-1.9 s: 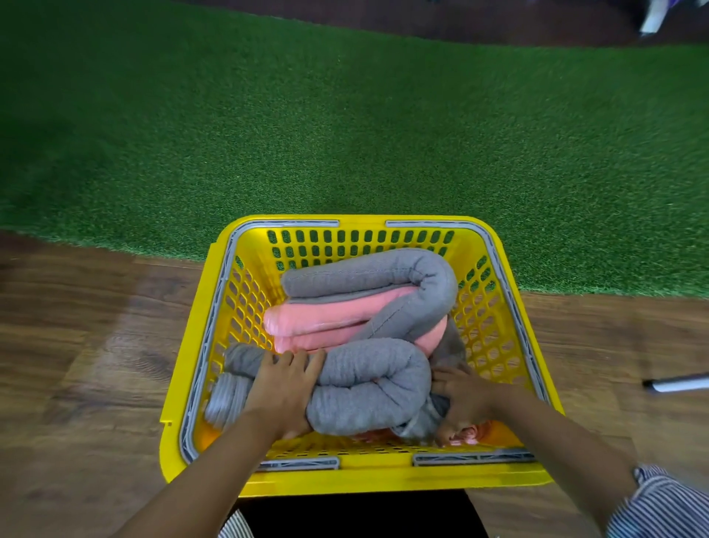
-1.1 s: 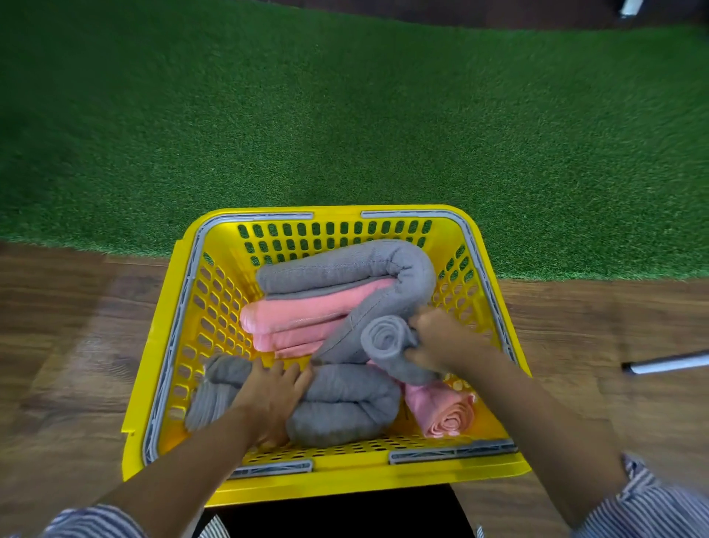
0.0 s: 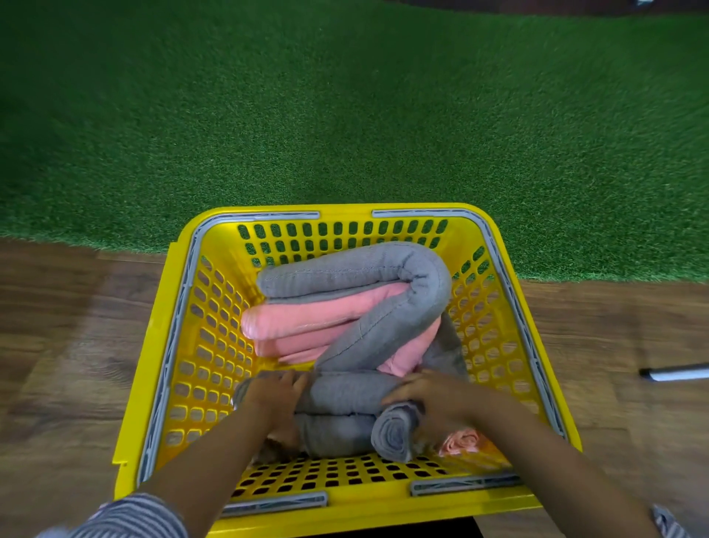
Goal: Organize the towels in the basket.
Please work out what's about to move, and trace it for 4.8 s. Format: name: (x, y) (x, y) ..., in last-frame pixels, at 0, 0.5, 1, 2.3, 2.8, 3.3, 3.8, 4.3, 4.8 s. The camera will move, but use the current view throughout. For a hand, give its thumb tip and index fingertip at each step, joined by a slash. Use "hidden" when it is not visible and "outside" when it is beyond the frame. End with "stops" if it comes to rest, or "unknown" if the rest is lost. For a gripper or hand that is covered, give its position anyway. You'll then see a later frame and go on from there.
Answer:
gray rolled towel: (371, 273) (359, 274) (366, 280) (333, 377) (327, 390) (335, 393) (339, 408) (268, 396) (268, 396)
gray rolled towel: (427, 394) (427, 405) (427, 405) (427, 405) (427, 405) (432, 411) (419, 349) (416, 366) (413, 370)
left hand: (303, 440)/(309, 368) (350, 318)/(337, 273) (354, 349)/(339, 275) (314, 431)/(316, 347) (313, 430)/(310, 358) (307, 437)/(304, 370) (306, 463)/(318, 375) (405, 387)/(390, 349) (382, 400)/(393, 342)
right hand: (411, 442)/(382, 409) (404, 326)/(368, 261) (395, 296)/(403, 249) (384, 403)/(394, 327) (366, 405)/(374, 336) (441, 431)/(416, 376) (411, 359)/(404, 323) (427, 387)/(404, 329) (426, 320)/(440, 303)

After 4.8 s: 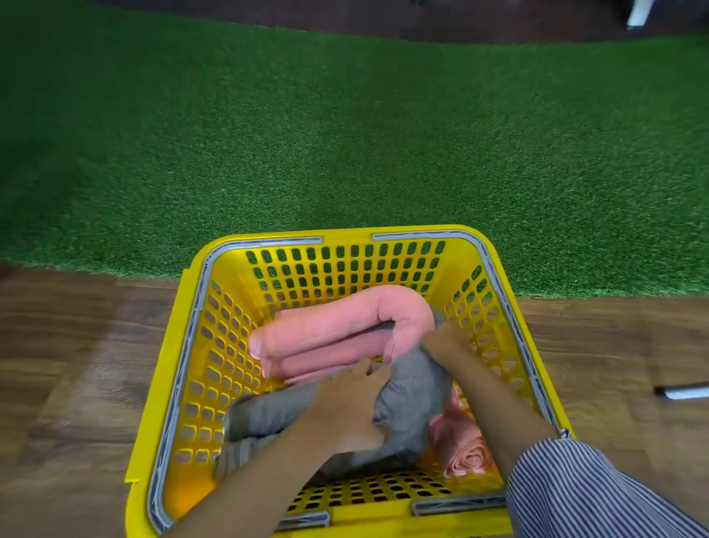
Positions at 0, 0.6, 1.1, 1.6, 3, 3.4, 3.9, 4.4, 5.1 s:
gray rolled towel: (282, 416) (282, 416) (282, 416) (282, 416) (282, 416) (282, 416) (282, 416) (282, 416) (322, 416)
gray rolled towel: (412, 388) (429, 383) (405, 394) (401, 381) (410, 399) (352, 432) (336, 392) (346, 393) (328, 313)
left hand: (386, 420)/(395, 361) (415, 446)/(409, 391) (343, 427)/(349, 389) (348, 428)/(342, 389) (327, 425)/(318, 374) (285, 479)/(285, 425) (293, 408)/(291, 381) (311, 468)/(309, 398) (301, 352)/(296, 326)
right hand: (430, 340)/(443, 323) (455, 307)/(466, 289) (411, 327)/(450, 310) (428, 290)/(446, 282) (400, 325)/(397, 293) (352, 393)/(339, 375) (341, 355)/(336, 328) (379, 347)/(368, 321) (389, 360)/(384, 338)

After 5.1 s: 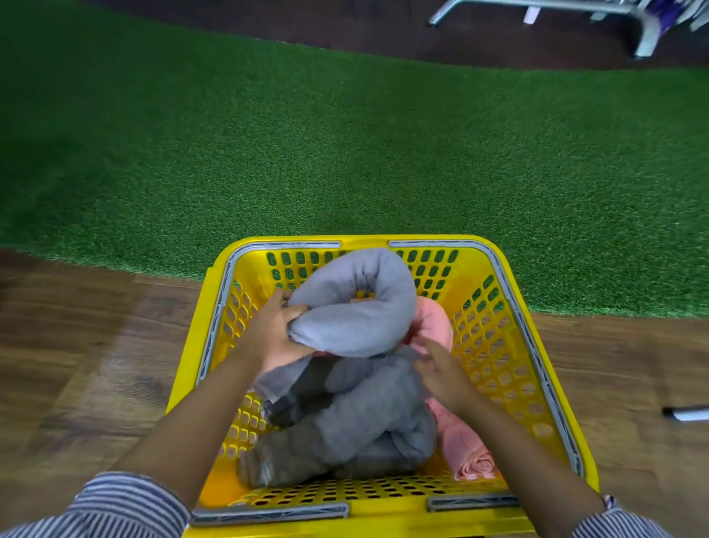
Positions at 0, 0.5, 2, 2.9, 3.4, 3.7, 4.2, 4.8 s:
gray rolled towel: (338, 416) (341, 435) (352, 461) hidden hidden hidden hidden hidden
gray rolled towel: (352, 313) (362, 339) (361, 384) (351, 425) (347, 429) (347, 434) (348, 432) (354, 433)
left hand: (320, 352)/(314, 327) (329, 375)/(323, 342) (326, 438)/(330, 362) (315, 433)/(330, 365) (317, 425)/(337, 377) (301, 435)/(330, 381) (304, 443)/(304, 416) (275, 476)/(297, 428)
right hand: (404, 365)/(399, 343) (424, 458)/(413, 435) (406, 428)/(430, 330) (400, 473)/(415, 390) (406, 468)/(409, 376) (395, 463)/(409, 383) (376, 414)/(375, 370) (378, 413)/(377, 371)

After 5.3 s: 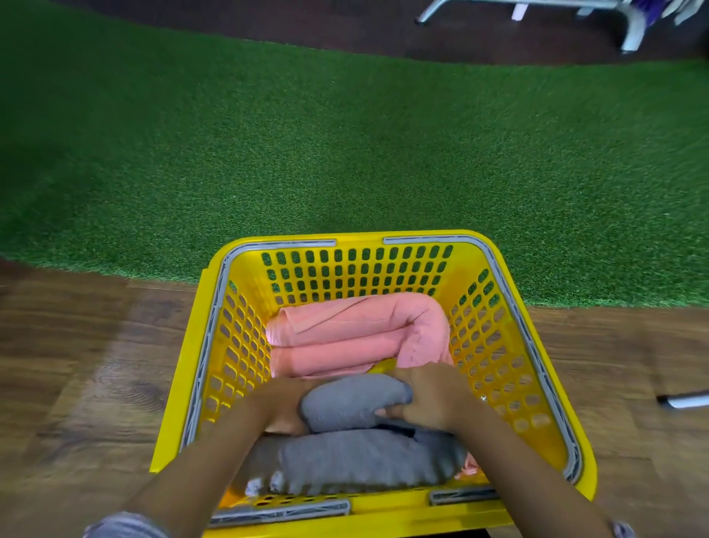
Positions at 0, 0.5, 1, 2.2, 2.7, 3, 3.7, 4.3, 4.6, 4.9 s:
pink rolled towel: (363, 318) (363, 318) (363, 318) (368, 312) (377, 299) (366, 332) (363, 341) (361, 312) (358, 358) (356, 413)
left hand: (312, 438)/(346, 375) (312, 423)/(319, 411) (351, 393)/(336, 401) (351, 410)/(337, 341) (361, 377)/(327, 326) (351, 373)/(331, 336) (339, 380)/(342, 348) (316, 342)/(317, 320) (289, 406)/(299, 360) (315, 456)/(309, 414)
right hand: (377, 408)/(382, 377) (362, 373)/(368, 378) (366, 383)/(363, 385) (431, 350)/(413, 325) (409, 299)/(412, 288) (386, 368)/(382, 341) (398, 341)/(387, 321) (400, 291)/(382, 271) (409, 338)/(392, 300) (407, 425)/(404, 370)

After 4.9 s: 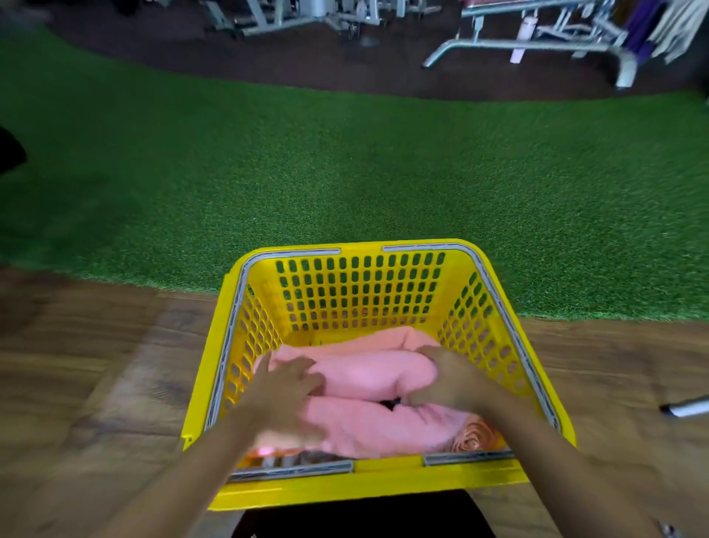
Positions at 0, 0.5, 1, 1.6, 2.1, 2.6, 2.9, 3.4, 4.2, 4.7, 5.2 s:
pink rolled towel: (360, 399) (358, 403) (358, 413) (364, 428) stops
salmon pink rolled towel: (382, 339) (382, 339) (382, 339) (382, 339) (410, 332) (400, 320) (390, 328) (380, 329) (369, 340) (362, 341) (354, 344)
left hand: (323, 427)/(318, 397) (325, 378)/(327, 348) (368, 322)/(355, 328) (388, 364)/(372, 342) (388, 369)/(374, 357) (401, 352)/(391, 366) (406, 348)/(377, 313) (372, 345)/(382, 328) (345, 366)/(346, 343) (322, 391)/(329, 357) (319, 363)/(319, 337)
right hand: (404, 401)/(403, 359) (409, 388)/(400, 346) (405, 402)/(395, 358) (441, 374)/(451, 375) (453, 411)/(458, 411) (462, 323)/(465, 330) (394, 308)/(405, 315) (395, 342)/(386, 321) (391, 362)/(393, 344) (388, 341)/(397, 330) (399, 338)/(397, 330)

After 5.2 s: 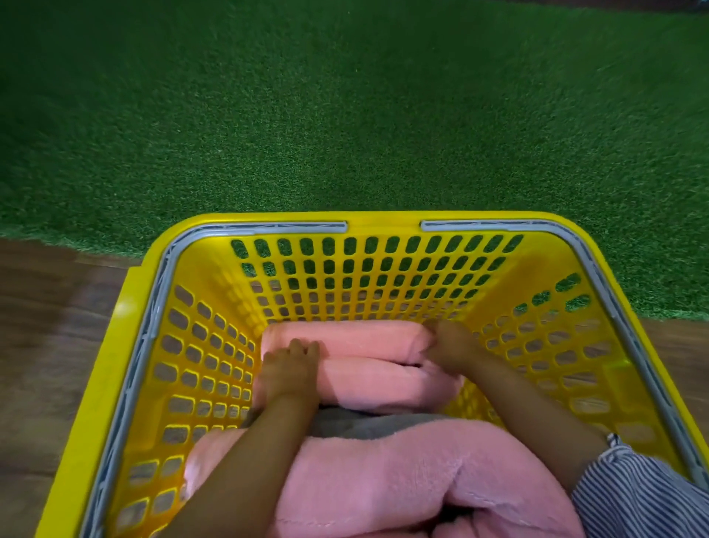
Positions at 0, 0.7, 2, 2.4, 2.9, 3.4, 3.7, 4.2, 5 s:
gray rolled towel: (354, 423) (354, 423) (354, 423) (354, 423) (354, 423) (354, 423) (354, 423) (354, 423) (359, 497)
pink rolled towel: (377, 488) (377, 488) (377, 488) (377, 488) (347, 483) (382, 404) (350, 327) (347, 346) (345, 355)
salmon pink rolled towel: (360, 363) (354, 358) (344, 356) (340, 367) stops
left hand: (306, 382)/(308, 340) (317, 349)/(321, 336) (315, 383)/(292, 345) (352, 474)/(332, 427) outside/(294, 437) (288, 476)/(302, 353) (254, 344)/(280, 279) (305, 405)/(316, 341) (294, 512)/(304, 428)
right hand: (423, 350)/(419, 334) (427, 346)/(430, 331) (410, 344)/(410, 314) (410, 422)/(417, 404) outside/(422, 421) (536, 436)/(469, 297) (423, 366)/(418, 277) (402, 348)/(407, 288) (434, 464)/(412, 420)

